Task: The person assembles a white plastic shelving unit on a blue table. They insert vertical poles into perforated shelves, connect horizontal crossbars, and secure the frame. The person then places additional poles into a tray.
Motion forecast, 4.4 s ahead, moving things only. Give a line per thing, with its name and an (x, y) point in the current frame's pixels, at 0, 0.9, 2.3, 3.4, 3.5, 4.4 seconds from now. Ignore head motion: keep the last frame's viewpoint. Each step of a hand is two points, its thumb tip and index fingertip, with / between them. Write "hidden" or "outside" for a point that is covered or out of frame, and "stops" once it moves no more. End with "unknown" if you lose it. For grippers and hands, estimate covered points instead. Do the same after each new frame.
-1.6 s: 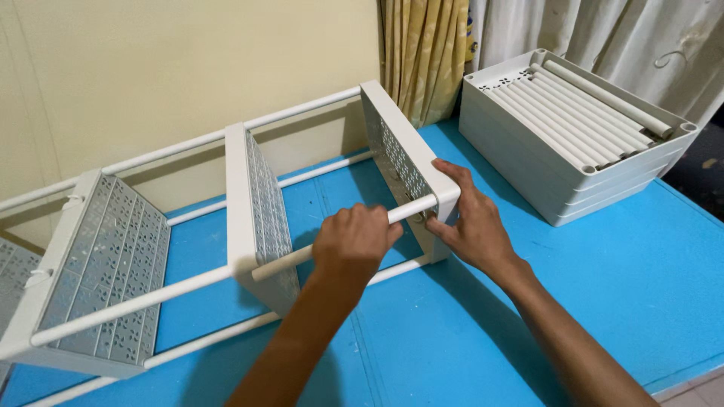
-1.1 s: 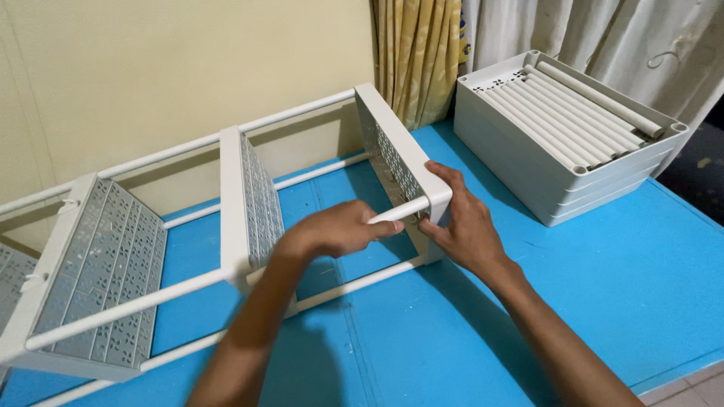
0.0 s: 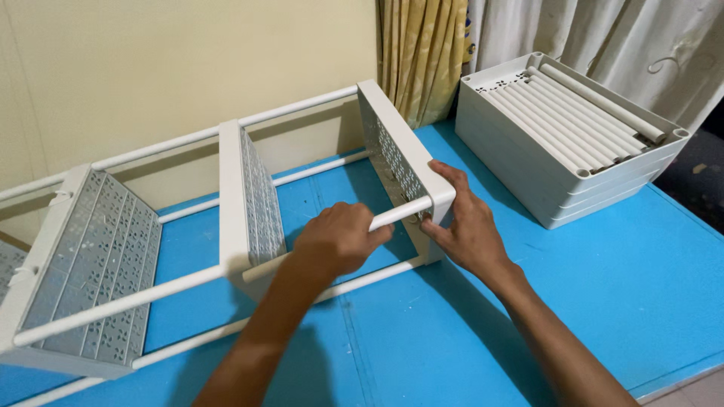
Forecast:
white plastic pole: (337, 239) (338, 241) (340, 248) (323, 311) (325, 313) (330, 310)
left hand: (390, 229)/(362, 237) (381, 219)/(364, 222) (388, 234)/(362, 237) (354, 317)/(351, 297) (356, 315)/(350, 293) (332, 295)/(333, 278)
right hand: (422, 222)/(435, 162) (420, 222)/(436, 164) (421, 224)/(436, 164) (419, 223)/(451, 168) (418, 224)/(451, 177) (423, 228)/(463, 194)

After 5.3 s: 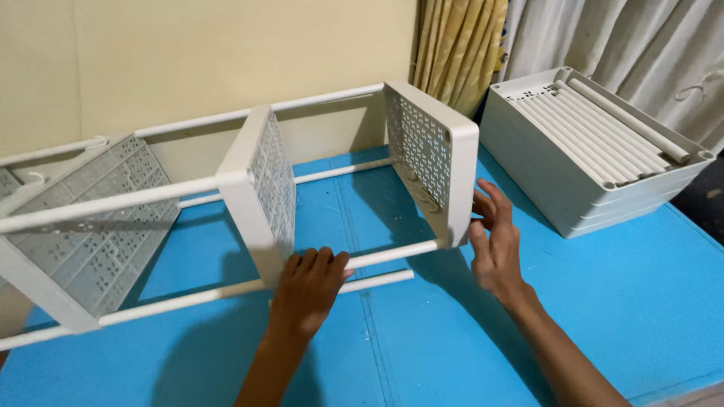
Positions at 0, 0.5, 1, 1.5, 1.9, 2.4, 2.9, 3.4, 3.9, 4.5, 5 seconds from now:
white plastic shelving unit: (262, 192) (264, 196) (254, 193) (253, 192) (259, 190) (256, 193) (252, 194) (230, 200) (246, 200) stops
white plastic pole: (362, 261) (369, 246) (358, 248) (356, 249) (362, 250) (358, 255) (355, 258) (335, 266) (355, 264) stops
left hand: (351, 272)/(340, 262) (352, 261)/(354, 236) (393, 248)/(374, 249) (398, 256)/(374, 252) (404, 255)/(385, 250) (403, 240)/(391, 244) (413, 258)/(388, 254) (396, 260)/(368, 265) (357, 269)/(353, 260) (354, 270)/(351, 242) (304, 309)/(282, 286)
right hand: (463, 224)/(484, 181) (431, 224)/(457, 180) (430, 226)/(449, 177) (429, 227)/(450, 179) (429, 229)/(450, 183) (429, 231)/(451, 184) (430, 233)/(449, 188) (422, 226)/(450, 176) (424, 233)/(457, 184) (375, 277)/(355, 249) (368, 272)/(352, 258)

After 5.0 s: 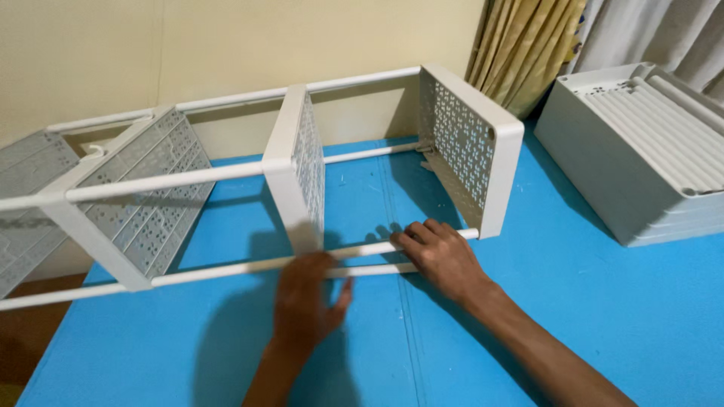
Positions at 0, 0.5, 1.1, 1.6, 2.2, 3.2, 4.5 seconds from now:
white plastic shelving unit: (299, 172) (304, 169) (306, 171) (312, 171) (315, 170) (323, 170) (315, 172)
white plastic pole: (399, 245) (395, 245) (388, 249) (387, 251) (382, 249) (394, 255) (408, 262)
left hand: (348, 281)/(330, 256) (301, 262)/(289, 254) (303, 263)/(290, 260) (304, 263)/(292, 258) (312, 263)/(294, 257) (323, 268)/(299, 260) (314, 267)/(294, 261)
right hand: (412, 252)/(397, 237) (414, 248)/(398, 233) (360, 260)/(377, 252) (365, 263)/(385, 264) (367, 265)/(376, 246) (357, 267)/(385, 274) (397, 275)/(405, 268)

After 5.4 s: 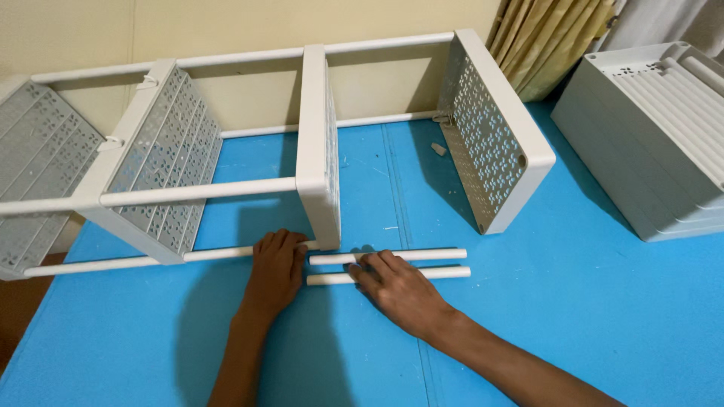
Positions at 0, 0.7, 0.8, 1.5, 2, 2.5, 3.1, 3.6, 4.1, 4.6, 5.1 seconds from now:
white plastic shelving unit: (320, 149) (318, 146) (315, 145) (323, 144) (324, 95) (323, 94) (319, 93) (313, 99) stops
small white plastic hook: (438, 149) (438, 149) (438, 149) (438, 149) (438, 149) (438, 149) (438, 149) (438, 149) (438, 149) (459, 200) (537, 240)
small white plastic hook: hidden hidden hidden hidden hidden hidden hidden hidden hidden (485, 187) (578, 222)
left hand: (301, 245)/(306, 243) (301, 240)/(303, 234) (301, 239)/(301, 235) (304, 227)/(304, 224) (284, 166)/(285, 167) (267, 106)/(267, 115) (307, 114)/(252, 51) (310, 107)/(251, 36) (427, 203)/(425, 177) (450, 204)/(446, 198) (530, 242)/(524, 236)
right hand: (367, 287)/(354, 264) (480, 217)/(549, 179) (485, 208)/(552, 172) (522, 192)/(584, 160) (573, 144)/(622, 112) (539, 119)/(625, 59) (515, 96)/(593, 26) (495, 138)/(549, 76) (472, 191)/(470, 171) (476, 199)/(475, 189) (569, 226)/(571, 221)

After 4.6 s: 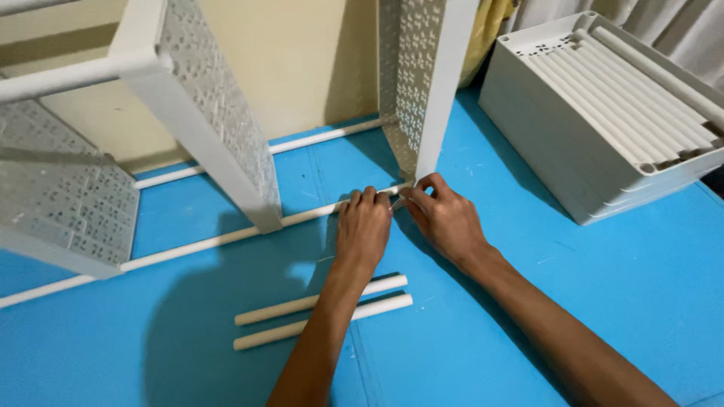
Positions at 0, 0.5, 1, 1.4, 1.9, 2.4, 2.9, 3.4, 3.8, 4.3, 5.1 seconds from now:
white plastic pole: (324, 322) (324, 322) (324, 322) (324, 322) (324, 322) (324, 322) (324, 322) (324, 322) (333, 320) (389, 278) (475, 246)
white plastic pole: (321, 300) (321, 300) (321, 300) (321, 300) (321, 300) (321, 300) (321, 300) (329, 307) (331, 307) (393, 263) (476, 241)
small white plastic hook: (396, 203) (484, 235) (487, 239) (487, 239) (476, 239) (530, 222) (532, 218) stops
small white plastic hook: (414, 192) (501, 218) (504, 232) (504, 233) hidden hidden hidden (548, 227) stops
small white plastic hook: hidden (395, 168) (410, 171) (393, 178) (381, 185) (452, 224) (569, 272) stops
left hand: (387, 209)/(382, 203) (470, 241)/(463, 235) (401, 178)/(407, 159) (398, 182)/(396, 176) (394, 183)/(391, 183) (470, 218)/(469, 216) (517, 238)/(511, 234) (377, 301)/(365, 282) (380, 300)/(375, 290) (371, 303)/(362, 282) (473, 272)/(477, 242)
right hand: (411, 203)/(408, 193) (505, 219)/(507, 212) (521, 220)/(519, 214) (529, 212)/(519, 208) (485, 245)/(479, 235) (547, 225)/(536, 218) (552, 224)/(549, 201) (422, 299)/(414, 262) (396, 321)/(391, 297) (445, 286)/(441, 268) (538, 288)/(539, 264)

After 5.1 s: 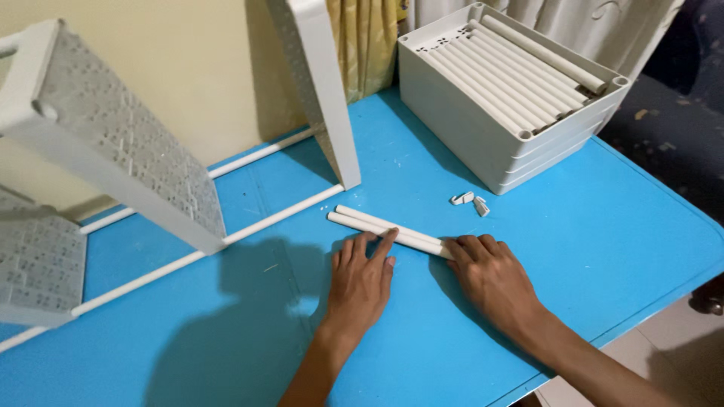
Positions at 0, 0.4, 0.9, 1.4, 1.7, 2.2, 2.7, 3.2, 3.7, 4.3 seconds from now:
white plastic shelving unit: (124, 141) (124, 141) (124, 141) (124, 141) (124, 141) (90, 151) (72, 172) (68, 164) (96, 158) (114, 189)
white plastic pole: (396, 235) (431, 223) (459, 212) (437, 210) stops
white plastic pole: (402, 230) (437, 218) (465, 208) (448, 204) stops
left hand: (393, 259)/(393, 231) (433, 243)/(430, 214) (454, 222)/(454, 191) (321, 246)/(308, 217) (241, 247)/(226, 224) (247, 243)/(236, 223) (245, 254)/(229, 249) (293, 246)/(268, 237) (307, 209)/(267, 210) (297, 203)/(252, 203)
right hand: (454, 264)/(452, 241) (483, 265)/(483, 238) (479, 263)/(487, 230) (383, 268)/(387, 236) (318, 229)/(331, 192) (305, 182)/(322, 148) (300, 199)/(318, 157) (310, 174)/(329, 141) (309, 140)/(343, 110) (305, 135)/(335, 132)

